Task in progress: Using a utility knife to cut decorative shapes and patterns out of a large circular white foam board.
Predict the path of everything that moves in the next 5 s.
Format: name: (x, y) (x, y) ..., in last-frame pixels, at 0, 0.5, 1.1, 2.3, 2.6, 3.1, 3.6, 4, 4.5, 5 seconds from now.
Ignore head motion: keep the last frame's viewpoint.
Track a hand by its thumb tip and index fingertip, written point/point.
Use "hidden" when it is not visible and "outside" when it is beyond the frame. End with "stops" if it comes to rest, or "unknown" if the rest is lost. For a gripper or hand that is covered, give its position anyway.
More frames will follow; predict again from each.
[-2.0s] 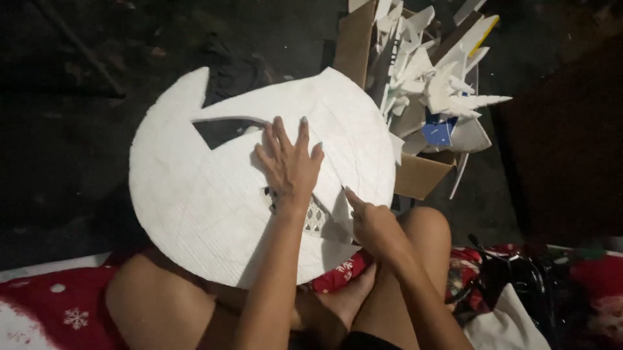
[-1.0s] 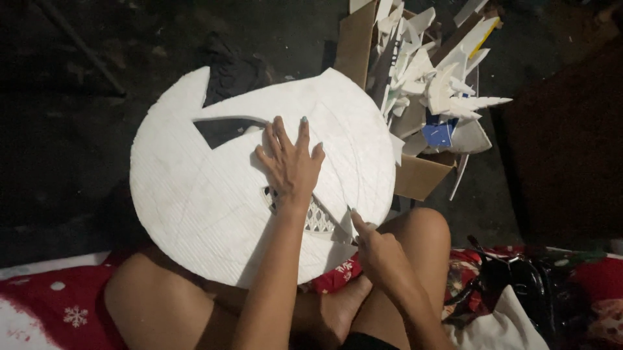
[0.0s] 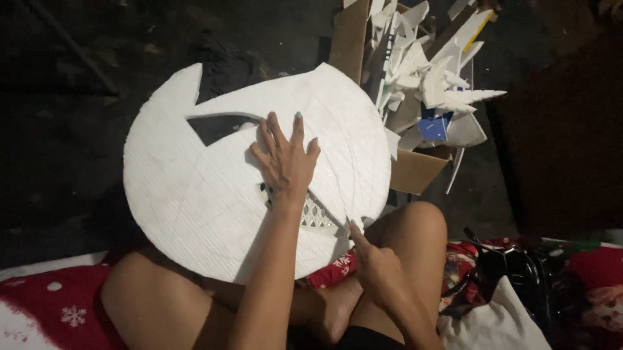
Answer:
large round white foam board: (253, 173) (254, 174) (254, 173) (250, 185) stops
green utility knife: (349, 224) (350, 228) (390, 230) (323, 119) (322, 119) (323, 116) (321, 114) (326, 118) (331, 126) (335, 133)
left hand: (314, 140)/(297, 116) (314, 141)/(298, 117) (315, 138)/(299, 114) (296, 128)/(296, 107) stops
right hand: (362, 257)/(353, 224) (365, 262)/(354, 228) (398, 252)/(384, 221) (340, 141)/(329, 120) (341, 140)/(328, 121) (341, 138)/(330, 120) (337, 132)/(326, 119) (344, 137)/(331, 123) (344, 142)/(334, 129) (350, 151)/(340, 139)

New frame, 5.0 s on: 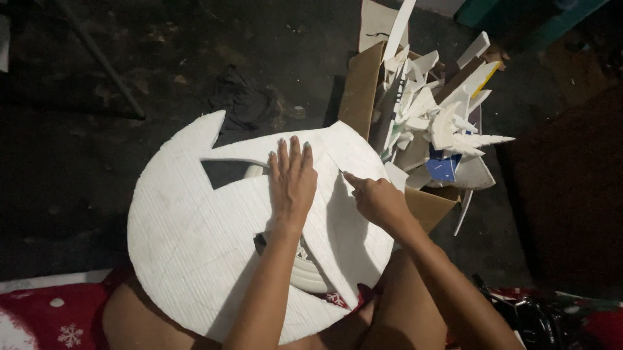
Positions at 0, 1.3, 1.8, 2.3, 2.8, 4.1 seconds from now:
green utility knife: (345, 174) (354, 193) (356, 204) (347, 175) (345, 179) (356, 200)
left hand: (308, 169)/(307, 147) (308, 171)/(307, 147) (309, 170)/(307, 147) (321, 161)/(320, 144) stops
right hand: (359, 193)/(349, 179) (362, 214)/(356, 196) (366, 225)/(357, 207) (358, 190)/(349, 175) (359, 196)/(348, 183) (366, 219)/(359, 205)

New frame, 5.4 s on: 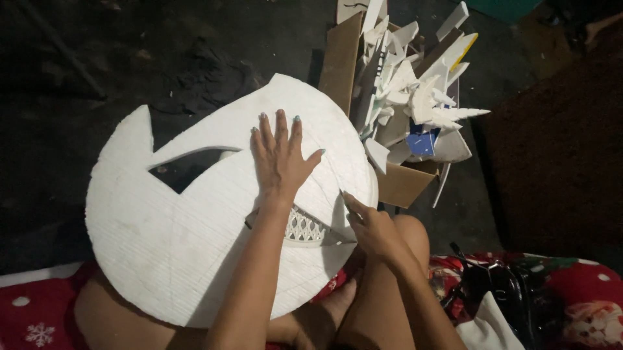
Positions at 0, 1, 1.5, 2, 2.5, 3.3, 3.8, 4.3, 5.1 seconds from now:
large round white foam board: (225, 200) (223, 201) (227, 202) (222, 216) (218, 210) stops
green utility knife: (345, 196) (348, 212) (350, 221) (344, 192) (343, 192) (345, 198) (349, 205) (340, 192) (340, 192)
left hand: (319, 149)/(296, 122) (323, 149)/(298, 122) (323, 152)/(300, 121) (323, 152)/(313, 121) (331, 154)/(321, 129) stops
right hand: (351, 217)/(347, 198) (358, 244)/(350, 216) (361, 255)/(354, 222) (354, 215)/(347, 197) (353, 215)/(344, 196) (358, 223)/(349, 202) (361, 228)/(350, 207) (361, 219)/(347, 196) (363, 215)/(347, 198)

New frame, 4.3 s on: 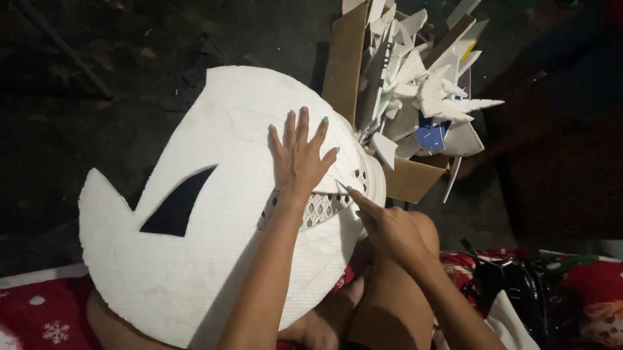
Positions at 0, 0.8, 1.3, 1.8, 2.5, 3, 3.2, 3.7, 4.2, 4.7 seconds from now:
large round white foam board: (221, 208) (222, 208) (223, 208) (222, 209) (219, 209) (222, 207) (222, 206) (232, 202) (235, 195) (254, 166)
green utility knife: (346, 189) (346, 188) (350, 193) (350, 197) (352, 200) (352, 201) (350, 200) (380, 141) (418, 113) (374, 182)
left hand: (334, 149)/(324, 123) (335, 148)/(324, 122) (336, 149)/(325, 123) (335, 148)/(324, 122) (334, 151)/(324, 123) (334, 150)/(324, 123) (334, 149)/(325, 124) (330, 153)/(324, 128) (256, 205)/(216, 143) (271, 165)/(270, 140)
right hand: (367, 216)/(352, 192) (370, 212)/(352, 194) (372, 215)/(356, 198) (369, 219)/(354, 203) (368, 222)/(355, 208) (372, 226)/(355, 209) (369, 225)/(354, 208) (376, 158)/(379, 134) (407, 129)/(408, 112) (374, 201)/(368, 164)

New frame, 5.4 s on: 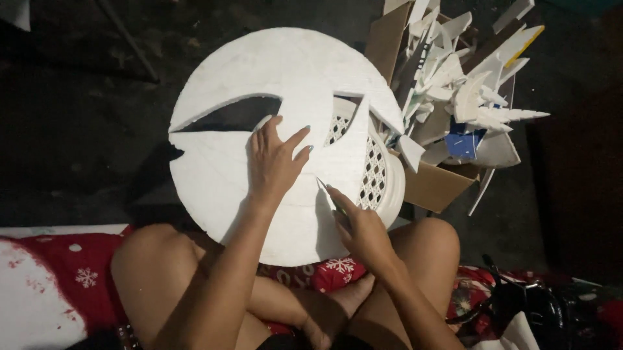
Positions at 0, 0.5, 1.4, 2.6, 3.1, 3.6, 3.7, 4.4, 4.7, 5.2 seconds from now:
large round white foam board: (285, 146) (283, 145) (283, 144) (280, 143) (280, 143) (281, 145) (280, 143) (285, 147) (295, 143) (306, 144)
green utility knife: (330, 195) (324, 188) (320, 182) (324, 193) (327, 198) (331, 205) (331, 205) (378, 203) (389, 191) (400, 175)
left hand: (306, 148)/(306, 132) (308, 148)/(307, 130) (311, 149)/(307, 130) (325, 156)/(305, 128) (324, 156)/(304, 127) (326, 157)/(305, 128) (325, 157)/(305, 128) (252, 151)/(233, 122) (185, 140)/(186, 141) (213, 164)/(215, 180)
right hand: (338, 221)/(330, 189) (333, 213)/(324, 185) (336, 207)/(323, 188) (338, 214)/(327, 199) (342, 222)/(333, 208) (349, 229)/(338, 211) (350, 230)/(339, 212) (379, 224)/(384, 198) (385, 210)/(387, 191) (378, 187)/(389, 181)

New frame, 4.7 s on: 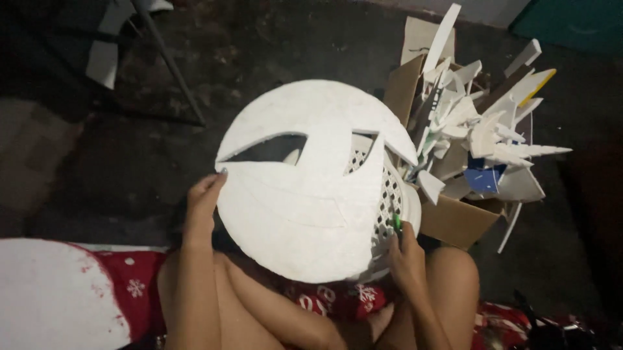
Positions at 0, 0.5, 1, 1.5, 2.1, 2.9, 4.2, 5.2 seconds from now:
large round white foam board: (313, 180) (323, 180) (326, 178) (328, 177) (326, 183) (327, 182) (338, 196) (331, 191)
green utility knife: (397, 223) (407, 209) (412, 214) (416, 215) (416, 220) (417, 221) (314, 212) (273, 208)
left hand: (223, 176)/(222, 177) (246, 194)/(245, 208) (245, 198)/(248, 210) (250, 204)/(252, 219) (263, 197)/(254, 204) (246, 194)/(237, 203) (265, 204)/(259, 206) (268, 209)/(257, 196)
right hand: (394, 240)/(396, 223) (388, 220)/(398, 215) (395, 220)/(403, 230) (397, 223)/(405, 230) (397, 227)/(407, 235) (394, 227)/(404, 236) (324, 240)/(315, 210) (295, 232)/(280, 208)

